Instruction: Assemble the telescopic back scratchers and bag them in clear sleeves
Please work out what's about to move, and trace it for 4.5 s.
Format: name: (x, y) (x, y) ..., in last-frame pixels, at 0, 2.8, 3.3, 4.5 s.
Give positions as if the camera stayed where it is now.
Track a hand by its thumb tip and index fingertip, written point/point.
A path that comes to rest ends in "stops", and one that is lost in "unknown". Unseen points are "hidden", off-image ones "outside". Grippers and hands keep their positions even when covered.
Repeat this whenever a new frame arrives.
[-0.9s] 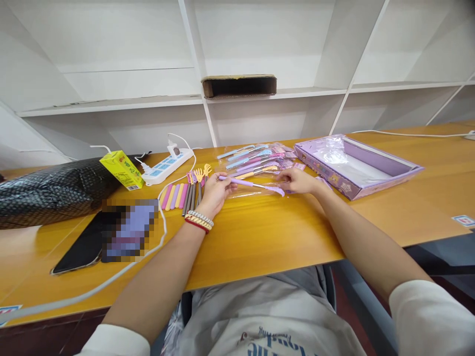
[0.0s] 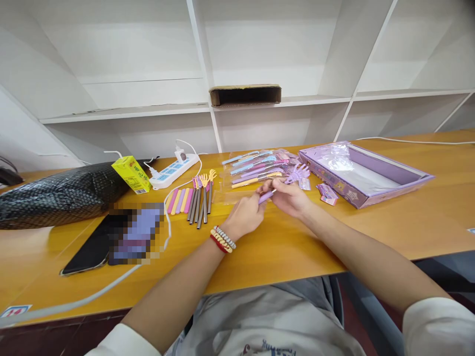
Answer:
purple telescopic back scratcher: (281, 186) (251, 169) (248, 170) (264, 170)
purple handle grip: (265, 197) (154, 183) (149, 183) (163, 179)
left hand: (268, 202)/(265, 203) (133, 175)/(140, 174) (128, 180)/(139, 175) (139, 173)/(155, 173)
right hand: (273, 182)/(276, 190) (390, 144)/(366, 138) (410, 148)/(381, 139) (386, 154)/(376, 149)

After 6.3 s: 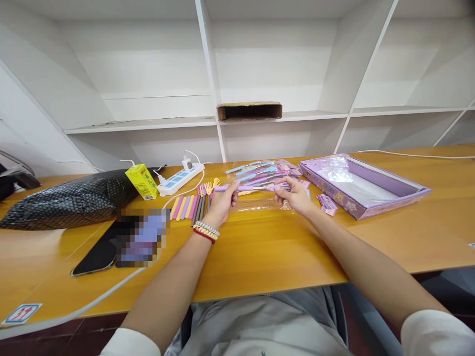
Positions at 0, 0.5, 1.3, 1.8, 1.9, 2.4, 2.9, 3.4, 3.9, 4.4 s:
purple telescopic back scratcher: (254, 187) (254, 170) (263, 175) (275, 180) (275, 178) (269, 185) (274, 182) (266, 196) (268, 200) (280, 193)
purple handle grip: (229, 188) (161, 181) (164, 183) (175, 182) (178, 182) (172, 191) (190, 185) (250, 197) (253, 202) (270, 206)
left hand: (238, 181)/(232, 192) (158, 174)/(156, 187) (151, 175)/(152, 181) unknown
right hand: (276, 187)/(276, 185) (362, 152)/(358, 156) (400, 157)/(367, 159) (418, 166)/(385, 161) (419, 167)/(386, 162) (423, 166)/(387, 158) (412, 155)/(368, 148) (307, 175)/(290, 158) (277, 198)/(279, 194) (268, 193)/(281, 196)

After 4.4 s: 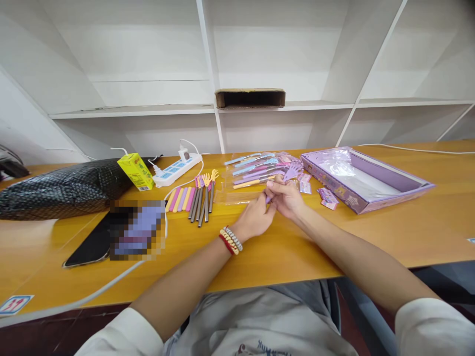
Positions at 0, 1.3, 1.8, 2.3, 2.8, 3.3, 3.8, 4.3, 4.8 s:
purple telescopic back scratcher: (281, 186) (313, 175) (284, 163) (294, 167) (297, 164) (298, 166) (306, 155) (374, 155) (309, 166)
purple handle grip: (269, 199) (267, 205) (256, 193) (265, 195) (263, 197) (261, 197) (261, 200) (237, 202) (163, 187)
left hand: (274, 204)/(273, 200) (279, 218)/(267, 218) (261, 199)/(261, 197) (276, 203)/(263, 197) (277, 206)/(263, 206) (271, 205)/(259, 194) (278, 205)/(260, 209) (258, 199)/(245, 206) (180, 180)/(176, 181)
right hand: (268, 185)/(282, 188) (328, 148)/(345, 163) (260, 169)/(271, 178) (266, 172)/(281, 177) (267, 170)/(284, 176) (262, 174)/(280, 182) (268, 167)/(290, 174) (358, 145)/(366, 160) (307, 152)/(308, 170)

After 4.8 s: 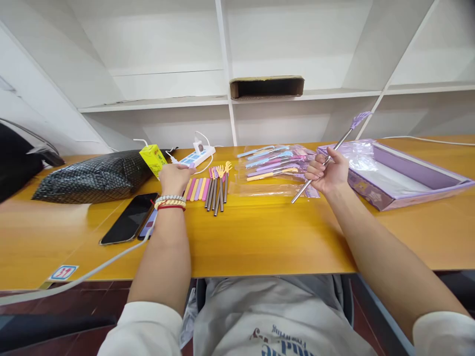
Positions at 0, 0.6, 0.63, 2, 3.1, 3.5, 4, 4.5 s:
purple telescopic back scratcher: (330, 158) (319, 162) (321, 161) (281, 178) (213, 178) (214, 185) stops
purple handle grip: (183, 176) hidden hidden (191, 187) stops
clear plastic sleeve: (270, 191) (270, 191) (270, 191) (270, 191) (270, 191) (270, 191) (275, 187) (289, 188)
left hand: (197, 171)/(192, 171) (212, 165)/(209, 171) (219, 163)/(218, 170) (253, 184)/(253, 179) (217, 173)/(215, 178) (218, 184)/(214, 185) (249, 183)/(244, 179) (277, 201)/(275, 194)
right hand: (328, 143)/(327, 163) (319, 151)/(308, 177) (319, 152)/(309, 177) (351, 143)/(306, 145) (301, 165)/(296, 169) (298, 165)/(296, 173) (298, 186)/(298, 185) (304, 186)/(317, 187)

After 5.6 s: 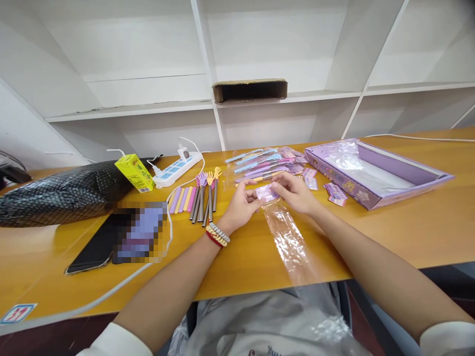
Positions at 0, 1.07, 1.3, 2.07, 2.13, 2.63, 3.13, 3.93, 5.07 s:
clear plastic sleeve: (292, 247) (273, 265) (269, 270) (259, 260) (259, 259) (261, 262) (256, 265) (264, 256) (386, 96)
small purple label card: (267, 194) (269, 201) (270, 200) (270, 190) (270, 189) (271, 186) (339, 166) (332, 188) (332, 188)
left hand: (268, 199)/(260, 188) (266, 199)/(271, 189) (266, 198)/(269, 188) (269, 199)/(269, 187) (270, 198)/(270, 187) (270, 196)/(270, 188) (260, 200)/(259, 187) (268, 200)/(268, 192) (266, 194)/(263, 189)
right hand: (272, 187)/(271, 185) (273, 192)/(276, 185) (274, 194)/(272, 195) (275, 185)/(278, 189) (275, 185)/(278, 187) (279, 178)/(281, 181) (339, 161)/(340, 164) (283, 183)/(283, 187) (355, 135)/(369, 115)

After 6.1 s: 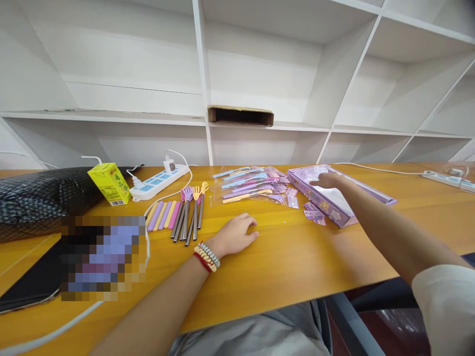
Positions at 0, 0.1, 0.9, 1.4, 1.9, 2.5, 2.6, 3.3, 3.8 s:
yellow back scratcher in clear sleeve: (247, 196) (247, 196) (251, 196) (252, 197) (257, 204) (257, 200) (256, 202) (257, 199) (253, 202)
left hand: (257, 233)/(257, 228) (257, 233)/(258, 229) (242, 217)/(234, 212) (243, 218)/(235, 208) (238, 217)/(236, 213) (246, 223)/(242, 224) (248, 224)/(241, 226) (260, 232)/(249, 228) (257, 220)/(251, 213)
right hand: (308, 182)/(318, 179) (298, 179)/(304, 175) (260, 207)/(254, 194) (259, 207)/(255, 195) (265, 203)/(263, 200) (262, 201)/(260, 194) (259, 203)/(260, 192) (250, 209)/(250, 203) (253, 214)/(249, 208)

